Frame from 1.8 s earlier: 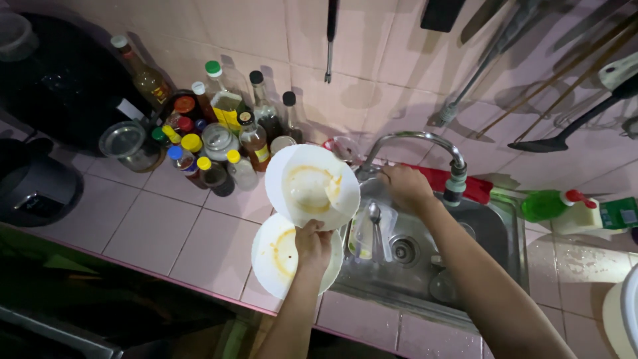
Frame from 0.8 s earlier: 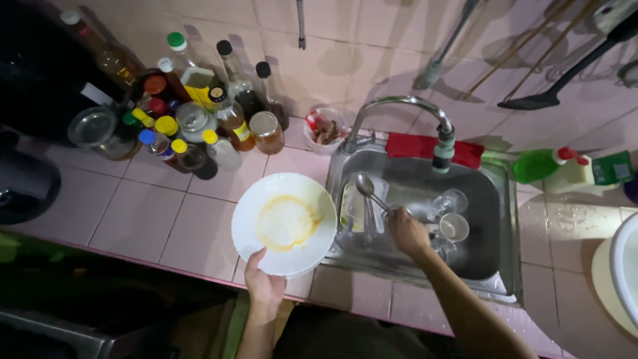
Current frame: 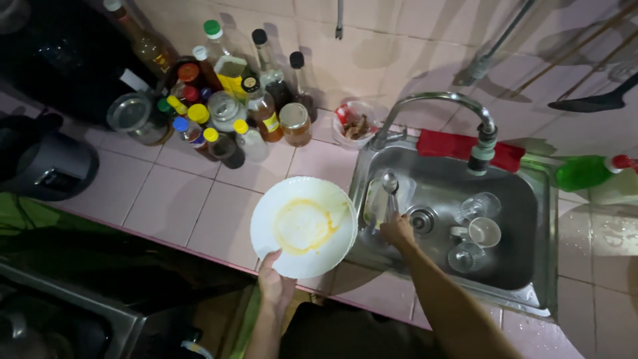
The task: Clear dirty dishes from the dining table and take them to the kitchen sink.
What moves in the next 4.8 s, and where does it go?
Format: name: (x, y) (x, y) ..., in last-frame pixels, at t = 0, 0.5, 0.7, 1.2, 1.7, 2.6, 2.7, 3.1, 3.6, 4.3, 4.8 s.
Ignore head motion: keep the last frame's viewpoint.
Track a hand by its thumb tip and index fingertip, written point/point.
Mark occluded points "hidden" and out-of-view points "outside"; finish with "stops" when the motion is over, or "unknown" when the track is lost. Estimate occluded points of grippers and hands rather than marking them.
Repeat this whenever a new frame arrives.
left hand: (278, 251)/(287, 237) (262, 234)/(284, 220) (268, 233)/(280, 230) (273, 233)/(260, 225) (276, 234)/(263, 226) outside outside outside outside outside outside
right hand: (384, 225)/(395, 214) (360, 209)/(354, 220) (354, 219)/(356, 222) (354, 218)/(360, 221) (352, 219)/(362, 222) (320, 268)/(308, 239) (295, 297)/(278, 268) outside outside outside outside

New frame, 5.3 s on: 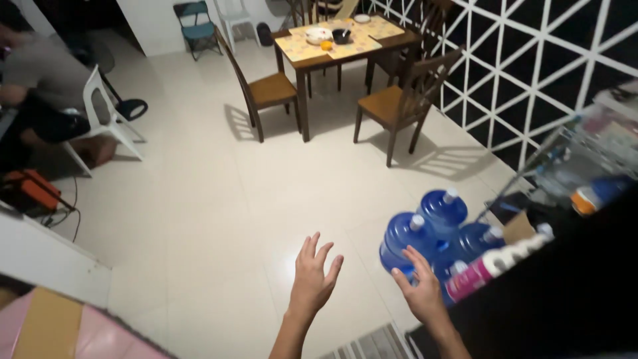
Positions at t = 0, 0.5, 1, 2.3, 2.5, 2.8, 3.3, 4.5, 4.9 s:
white bowl with red flower pattern: (318, 36) (318, 36) (318, 36) (318, 36) (318, 36) (318, 36) (318, 36) (316, 36) (326, 21)
large steel serving spoon: hidden (315, 36) (315, 36) (315, 36) (315, 36) (315, 36) (315, 36) (312, 35) (324, 20)
left hand: (340, 257)/(330, 243) (334, 155)/(329, 150) (330, 104)/(326, 102) (340, 28)/(337, 26) (338, 22)/(334, 20) (333, 16)/(331, 15) (313, 41)/(309, 42) (307, 40)/(307, 44) (311, 24)/(312, 31)
right hand: (394, 269)/(403, 249) (369, 168)/(374, 156) (351, 112)/(354, 104) (351, 31)/(355, 28) (348, 27)/(352, 24) (345, 23)/(349, 19) (342, 20)/(347, 17) (341, 19)/(343, 19) (337, 6)/(329, 13)

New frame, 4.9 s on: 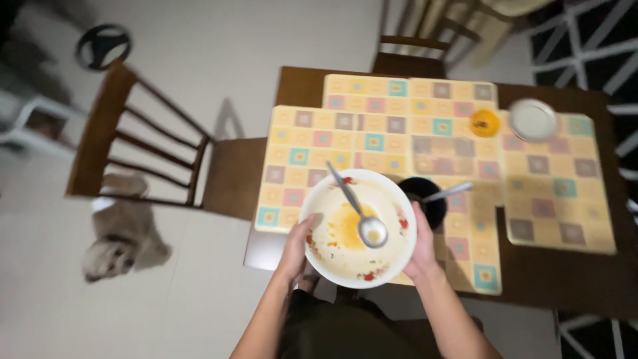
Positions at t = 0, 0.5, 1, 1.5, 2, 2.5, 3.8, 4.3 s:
white bowl with red flower pattern: (358, 228) (277, 272) outside outside outside outside hidden hidden
large steel serving spoon: (359, 209) (274, 251) outside outside outside outside hidden hidden
left hand: (308, 217)/(317, 214) (211, 299)/(226, 265) outside outside outside outside unknown
right hand: (419, 202)/(384, 197) (321, 223)/(294, 226) outside outside outside outside unknown

